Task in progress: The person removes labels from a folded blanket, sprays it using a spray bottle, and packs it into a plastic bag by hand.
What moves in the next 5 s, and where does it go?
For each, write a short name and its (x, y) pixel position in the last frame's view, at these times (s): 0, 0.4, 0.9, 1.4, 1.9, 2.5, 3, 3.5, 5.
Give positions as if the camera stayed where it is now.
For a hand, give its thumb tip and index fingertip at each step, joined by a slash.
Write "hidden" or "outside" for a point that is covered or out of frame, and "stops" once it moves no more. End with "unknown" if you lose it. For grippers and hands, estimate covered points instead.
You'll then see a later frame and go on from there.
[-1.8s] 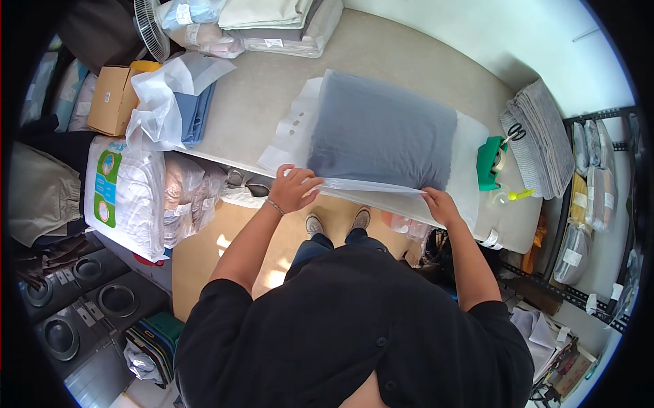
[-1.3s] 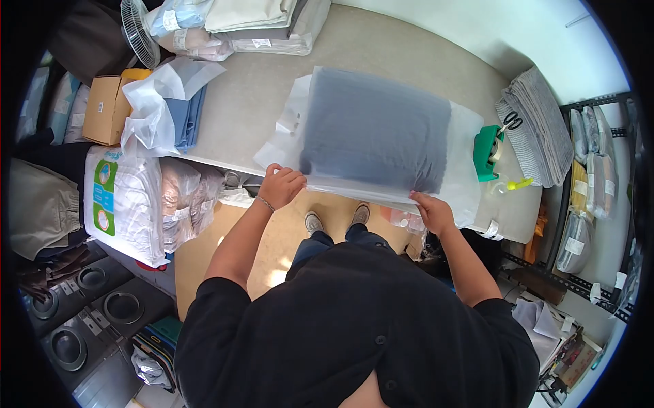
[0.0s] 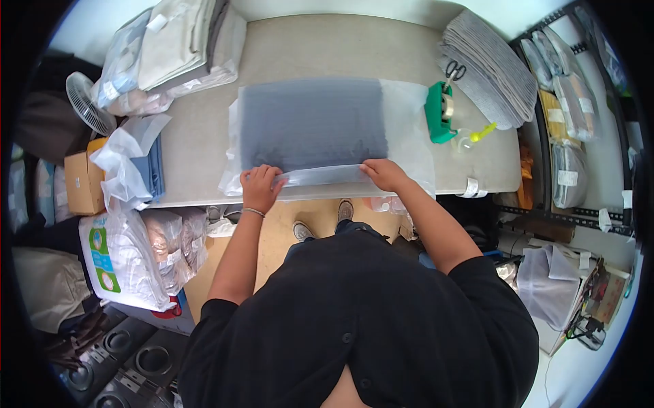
translucent plastic bag with folded blue-gray blanket: (325, 133) (328, 132) (330, 135) (326, 122) (338, 107) (312, 107) (323, 93) (327, 117) (321, 139)
white round stool with holes: hidden hidden hidden (422, 359) (422, 359) (422, 359) (410, 351) (398, 343) (317, 241)
left hand: (284, 176)/(278, 171) (278, 162)/(274, 164) (279, 163)/(274, 164) (283, 162)/(279, 159) (285, 170)/(293, 166) (320, 181)/(318, 152) (309, 164)/(315, 137) (329, 185)/(342, 169) (310, 173)/(313, 160)
right hand: (362, 165)/(366, 169) (424, 194)/(434, 172) (438, 178)/(434, 187) (443, 228)/(443, 229) (331, 349)/(328, 353) (393, 350)/(392, 351) (429, 340)/(426, 336) (387, 337)/(385, 333) (331, 225)/(325, 209)

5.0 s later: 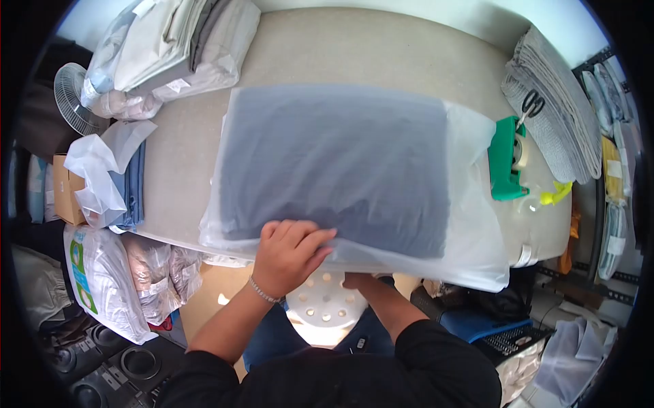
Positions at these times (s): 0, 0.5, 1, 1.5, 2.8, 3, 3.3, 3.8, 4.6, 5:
white round stool with holes: (326, 303) (318, 288) hidden hidden hidden hidden hidden hidden hidden hidden
black smartphone: hidden hidden hidden hidden hidden hidden hidden (137, 329) (75, 277) hidden
left hand: (323, 247)/(330, 231) (322, 252)/(320, 250) (262, 287)/(259, 286) (273, 335)/(271, 333) (272, 333)/(273, 335) (276, 347)/(278, 350) (273, 354)/(276, 357) (134, 340)/(136, 340) (76, 277)/(76, 275) (133, 273)/(122, 266)
right hand: (345, 282)/(341, 260) (337, 281)/(330, 267) (337, 288)/(332, 279) (360, 280)/(362, 269) (360, 281)/(367, 269) (361, 280)/(365, 265) (361, 279)/(366, 267) (368, 270)/(370, 256) (352, 283)/(359, 267) (360, 300)/(356, 300)

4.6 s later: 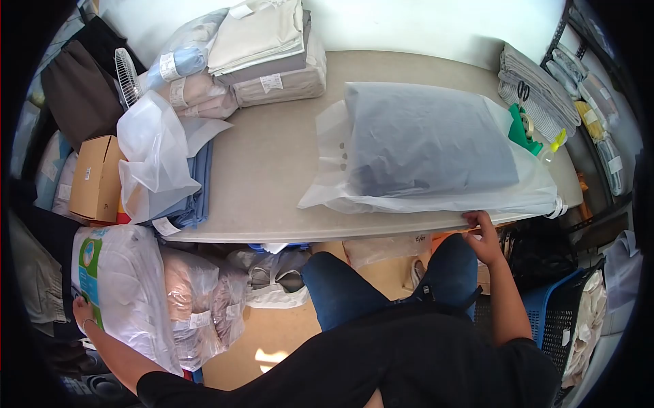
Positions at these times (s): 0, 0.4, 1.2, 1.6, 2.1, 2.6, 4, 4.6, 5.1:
translucent plastic bag with folded blue-gray blanket: (429, 151) (429, 151) (430, 150) (429, 154) (433, 158) (429, 153) (400, 164) (389, 162) (403, 160)
left hand: (79, 294)/(79, 293) (214, 245)/(206, 223) (353, 208)/(353, 198) (354, 229)/(359, 227) (365, 231)/(372, 228) (429, 224)/(445, 210) (395, 238)/(406, 232) (391, 230)/(398, 226) (390, 236)/(399, 230)
right hand: (465, 233)/(467, 215) (490, 218)/(491, 210) (513, 210)/(515, 202) (517, 212)/(517, 211) (507, 219)/(510, 211) (538, 190)/(538, 183) (496, 181)/(487, 183) (485, 178)/(475, 180) (532, 210)/(528, 196)

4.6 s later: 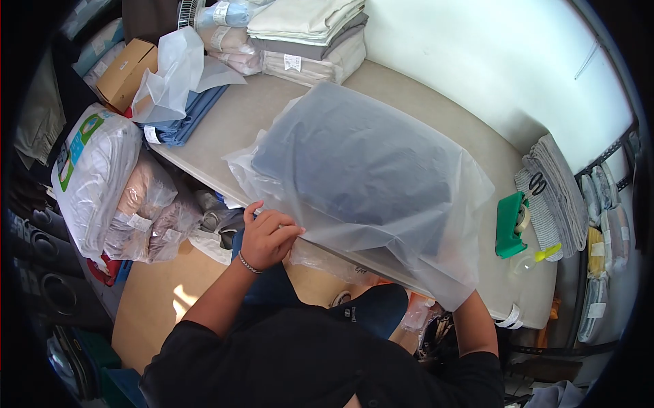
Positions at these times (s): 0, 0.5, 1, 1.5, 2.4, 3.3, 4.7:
translucent plastic bag with folded blue-gray blanket: (360, 182) (365, 187) (373, 208) (364, 199) (368, 207) (361, 202) (368, 204)
left hand: (295, 229)/(300, 229) (289, 233)/(296, 231) (287, 252)/(291, 257) (253, 225)/(258, 216) (262, 223)/(257, 225) (238, 207)/(239, 197) (279, 243)/(282, 234)
right hand: (444, 246)/(433, 242) (469, 304)/(475, 288) (452, 314)/(468, 305) (376, 282)/(375, 273) (369, 283)/(371, 283) (367, 279)/(370, 285) (374, 274)/(368, 258)

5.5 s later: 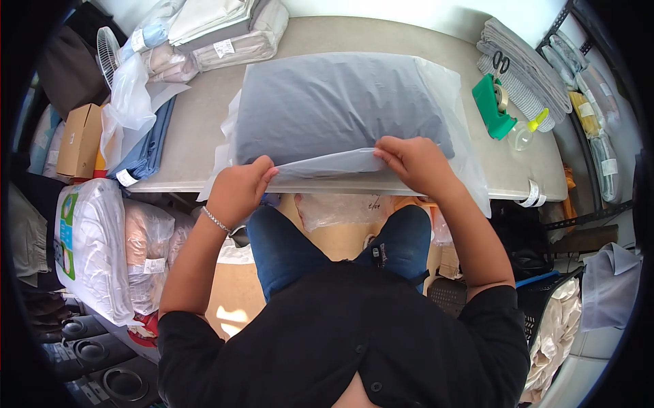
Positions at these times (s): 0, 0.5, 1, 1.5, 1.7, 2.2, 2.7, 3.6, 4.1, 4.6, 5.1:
translucent plastic bag with folded blue-gray blanket: (349, 120) (363, 128) (376, 129) (371, 132) (373, 130) (367, 133) (372, 134) (359, 125) (355, 121) (358, 118) (341, 112)
left hand: (276, 168)/(263, 172) (279, 195)/(275, 185) (274, 189)/(270, 183) (262, 187)/(261, 183) (261, 187)/(260, 182) (265, 189)/(262, 187) (273, 191)/(263, 189) (270, 156)/(254, 160) (268, 164)/(250, 158) (268, 155)/(254, 158) (210, 167)/(204, 194)
right hand: (379, 152)/(383, 153) (511, 191)/(506, 185) (524, 180)/(525, 180) (514, 182)/(509, 177) (506, 178)/(509, 166) (467, 187)/(478, 167) (407, 209)/(414, 203) (413, 153)/(417, 150) (415, 147)/(424, 146) (367, 151)/(384, 145) (359, 134)/(379, 133)

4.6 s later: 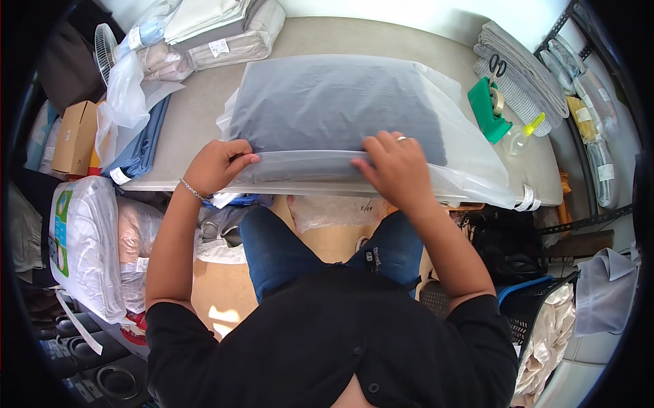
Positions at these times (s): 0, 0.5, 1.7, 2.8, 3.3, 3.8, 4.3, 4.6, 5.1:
translucent plastic bag with folded blue-gray blanket: (347, 120) (332, 114) (337, 111) (368, 106) (373, 109) (378, 111) (383, 111) (378, 111) (377, 110)
left hand: (257, 156)/(243, 159) (202, 167)/(195, 193) (264, 159)/(250, 158) (265, 140)/(253, 140) (253, 132)/(242, 132) (250, 127)/(238, 128) stops
right hand: (356, 154)/(373, 148) (348, 136)/(370, 136) (353, 131)/(373, 129) (418, 132)/(439, 128) (486, 164)/(493, 153) (479, 184)/(480, 174) (507, 182)/(511, 158) (496, 170)/(498, 152) (491, 175)/(484, 172)

